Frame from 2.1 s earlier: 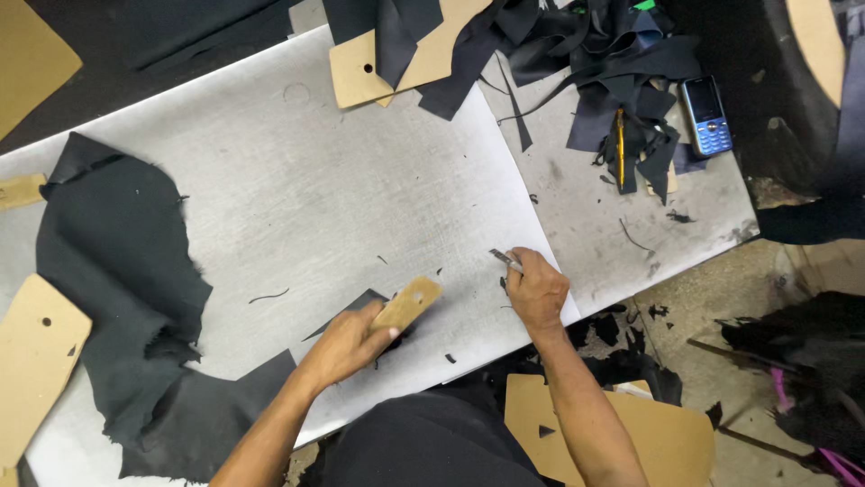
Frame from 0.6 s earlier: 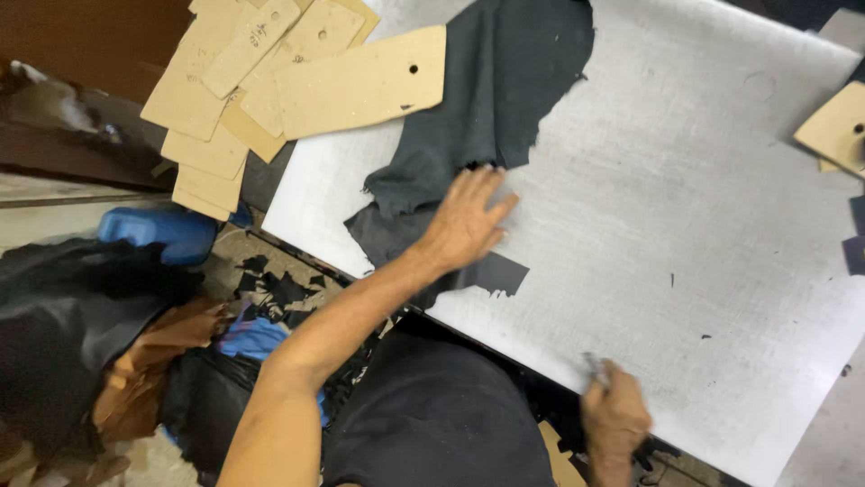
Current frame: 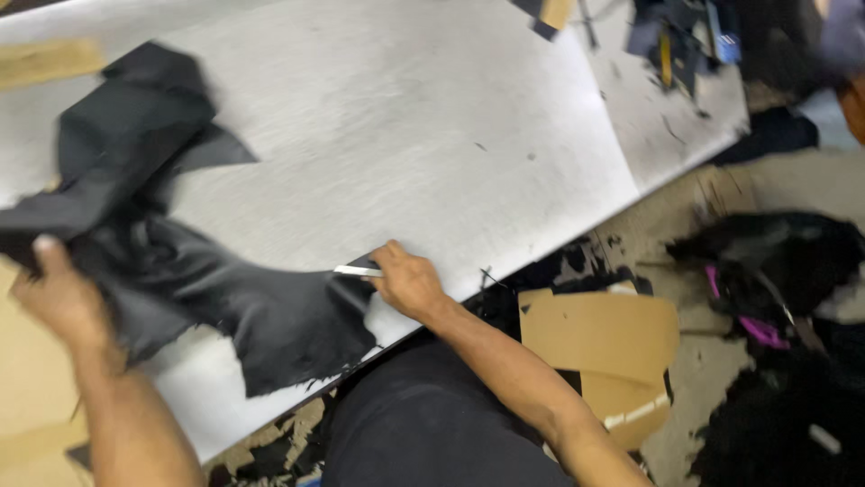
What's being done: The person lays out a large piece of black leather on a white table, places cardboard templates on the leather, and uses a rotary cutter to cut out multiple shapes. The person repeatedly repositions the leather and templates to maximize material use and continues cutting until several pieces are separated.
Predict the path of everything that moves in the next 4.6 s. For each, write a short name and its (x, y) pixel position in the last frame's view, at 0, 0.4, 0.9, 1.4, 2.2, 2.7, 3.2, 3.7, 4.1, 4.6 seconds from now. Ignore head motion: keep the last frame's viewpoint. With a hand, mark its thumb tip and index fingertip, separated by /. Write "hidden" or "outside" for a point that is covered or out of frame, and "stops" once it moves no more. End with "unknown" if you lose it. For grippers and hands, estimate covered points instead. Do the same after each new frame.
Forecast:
large black leather hide: (169, 243) (222, 248) (491, 300) (671, 385) (449, 147) (441, 137) (453, 169) (374, 209) (382, 226) (405, 196)
metal cutting knife: (359, 272) (358, 288) (509, 388) (805, 451) (590, 29) (596, 130) (671, 109) (600, 195) (566, 128) (509, 79)
right hand: (369, 280)/(374, 258) (382, 288)/(387, 286) (497, 372)/(517, 341) (760, 395)/(767, 386) (592, 37)/(600, 8) (596, 140)/(615, 132) (654, 143)/(676, 133) (583, 207)/(597, 208) (543, 144)/(558, 123) (498, 95)/(507, 81)

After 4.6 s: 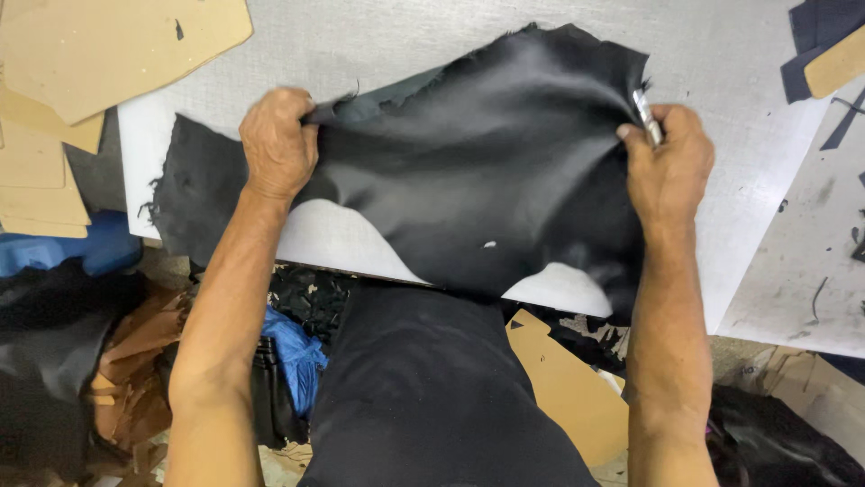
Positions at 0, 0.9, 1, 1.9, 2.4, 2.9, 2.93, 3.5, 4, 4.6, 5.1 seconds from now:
large black leather hide: (466, 169) (503, 121) (515, 113) (518, 142) (520, 181) (523, 171) (523, 167) (502, 123) (510, 125) stops
metal cutting knife: (647, 118) (739, 135) (740, 142) (745, 200) (707, 208) (721, 211) (722, 209) (725, 162) (713, 213) (448, 274) (450, 254)
cardboard template marked SRUSA: hidden hidden hidden hidden hidden hidden hidden hidden hidden outside (49, 27)
left hand: (316, 112)/(299, 94) (292, 146)/(264, 146) (300, 172)/(271, 173) (628, 240)/(653, 170) (569, 145)/(599, 76) (580, 103)/(592, 33) (581, 119)/(593, 50) (564, 280)/(590, 220) (355, 168)/(323, 105) (287, 130)/(289, 99) (203, 104)/(126, 37)
right hand: (624, 126)/(644, 118) (708, 159)/(724, 153) (713, 135)/(723, 128) (745, 196)/(757, 197) (719, 192)/(726, 207) (718, 203)/(729, 214) (720, 199)/(731, 212) (720, 167)/(729, 178) (707, 209)/(707, 205) (443, 261)/(449, 261) (447, 245)/(451, 246)

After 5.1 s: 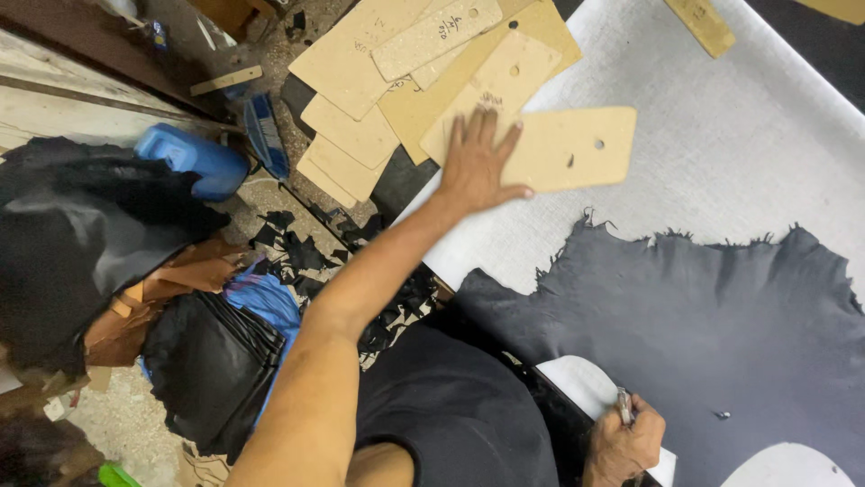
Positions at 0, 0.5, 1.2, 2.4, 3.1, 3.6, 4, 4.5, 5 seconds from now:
large black leather hide: (703, 338) (703, 338) (703, 338) (703, 338) (705, 316) (704, 324) stops
metal cutting knife: (624, 407) (614, 393) (638, 425) outside (712, 429) (649, 448) (695, 427) (661, 433) (663, 438)
long rectangular cardboard template marked S: (453, 84) (467, 75) (451, 116) (675, 399) (636, 340) (613, 354) (641, 336) (648, 336) (664, 353)
cardboard template marked SRUSA: (493, 95) (487, 127) stops
left hand: (529, 192)/(512, 120) (414, 158)/(415, 108) (425, 108)/(453, 88) (572, 324)/(590, 286) (534, 302)/(549, 284) (546, 298)/(558, 286) (552, 297)/(561, 286) (551, 297)/(563, 285) (590, 351)/(604, 338)
right hand: (625, 398)/(628, 401) (625, 388)/(625, 391) (636, 411)/(642, 411) (722, 483)/(742, 472) (673, 412)/(704, 404) (632, 444)/(631, 450) (685, 414)/(689, 420) (663, 423)/(673, 416) (662, 424)/(671, 418)

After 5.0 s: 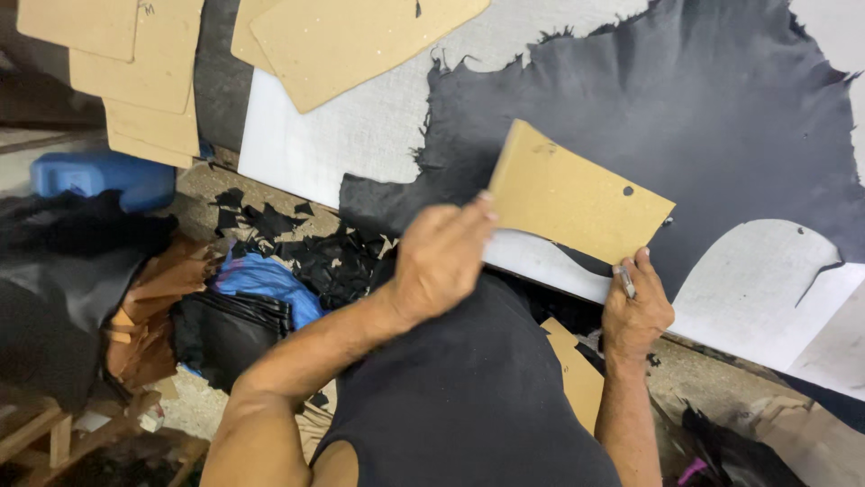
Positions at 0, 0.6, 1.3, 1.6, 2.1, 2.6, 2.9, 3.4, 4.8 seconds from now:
metal cutting knife: (626, 280) (625, 274) (608, 283) (600, 276) (611, 284) (540, 157) (478, 100) (610, 178) (499, 240)
long rectangular cardboard template marked S: (578, 198) (589, 201) (572, 187) (563, 188) (573, 187) (524, 177) (541, 165) (538, 168) (556, 210)
left hand: (484, 235)/(491, 215) (517, 255)/(531, 234) (441, 187)/(446, 171) (425, 188)/(430, 169) (440, 192)/(445, 170) (509, 253)/(519, 187) (501, 250)/(519, 191) (473, 232)/(489, 184) (521, 165)/(530, 171)
right hand: (621, 266)/(629, 257) (622, 262)/(630, 253) (611, 264)/(620, 254) (600, 257)/(609, 247) (610, 270)/(622, 259) (560, 179)/(559, 159) (507, 119)/(493, 93) (627, 202)/(616, 169) (495, 256)/(505, 243)

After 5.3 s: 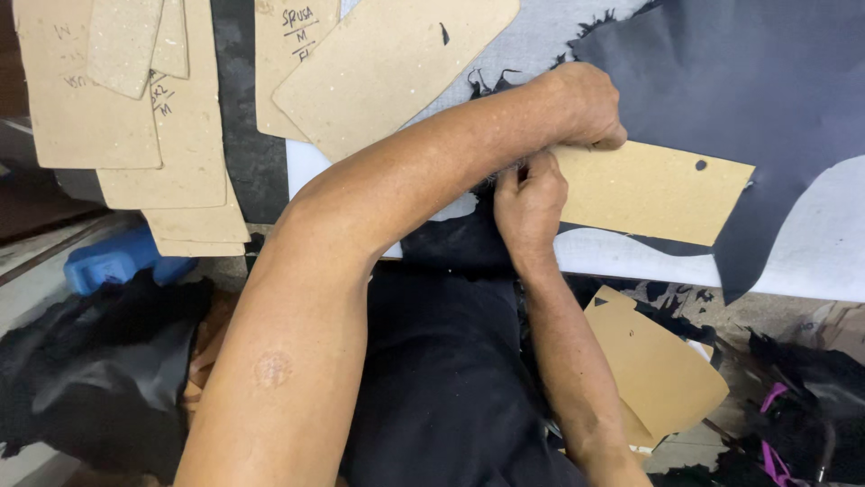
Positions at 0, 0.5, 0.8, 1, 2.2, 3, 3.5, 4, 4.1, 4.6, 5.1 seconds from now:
large black leather hide: (723, 108) (723, 108) (723, 108) (723, 108) (723, 108) (723, 108) (723, 108) (728, 70) (734, 68) (742, 63) (709, 35)
metal cutting knife: (522, 173) (514, 242) hidden hidden (713, 229) outside (745, 238) (781, 249) (778, 254) (766, 234) (648, 82)
long rectangular cardboard template marked S: (638, 191) (632, 191) (663, 189) (643, 184) hidden outside stops
rectangular black leather piece: hidden hidden hidden hidden (615, 177) outside outside outside stops
left hand: (574, 133)/(576, 147) (551, 160)/(619, 139) (550, 146)/(637, 146) (542, 148)/(606, 140) outside outside outside (453, 154)/(430, 132) (445, 181)/(408, 153) (443, 132)/(425, 114) (371, 164)/(329, 141)
right hand: (511, 164)/(519, 163) (522, 257)/(520, 236) (552, 231)/(533, 205) (556, 232)/(541, 204) (685, 225)/(706, 232) outside (741, 231)/(746, 219) (762, 250)/(772, 262) (768, 246)/(776, 255) (745, 238)/(761, 245) (636, 83)/(659, 30)

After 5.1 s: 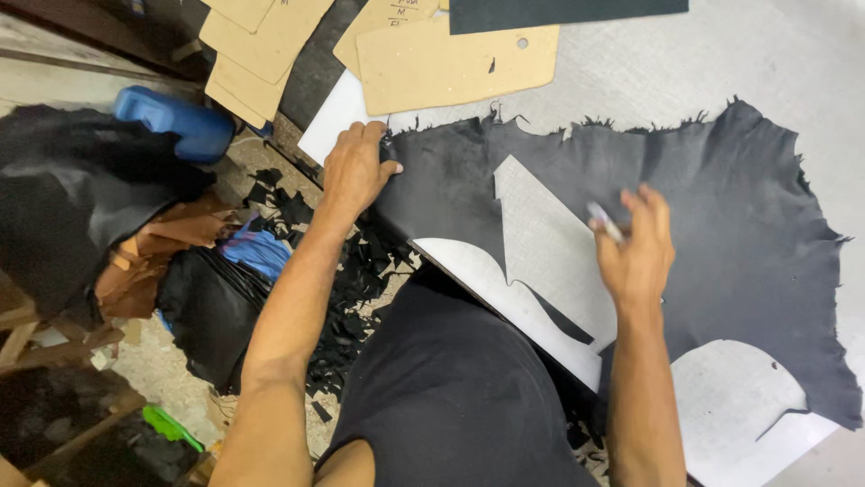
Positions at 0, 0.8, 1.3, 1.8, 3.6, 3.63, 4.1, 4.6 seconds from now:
large black leather hide: (662, 223) (697, 260) (699, 247) (684, 272) (687, 236) stops
metal cutting knife: (605, 223) (813, 316) (639, 291) (636, 318) (631, 296) (637, 297) (667, 279) (648, 256)
left hand: (399, 168)/(382, 135) (573, 148)/(577, 141) (520, 238)/(507, 227) (574, 253)/(585, 195) unknown
right hand: (598, 219)/(625, 195) (778, 323)/(799, 339) (620, 291)/(622, 313) (643, 309)/(647, 324) (628, 302)/(634, 311) (635, 298)/(640, 308) (677, 276)/(676, 289) (654, 277)/(665, 251)

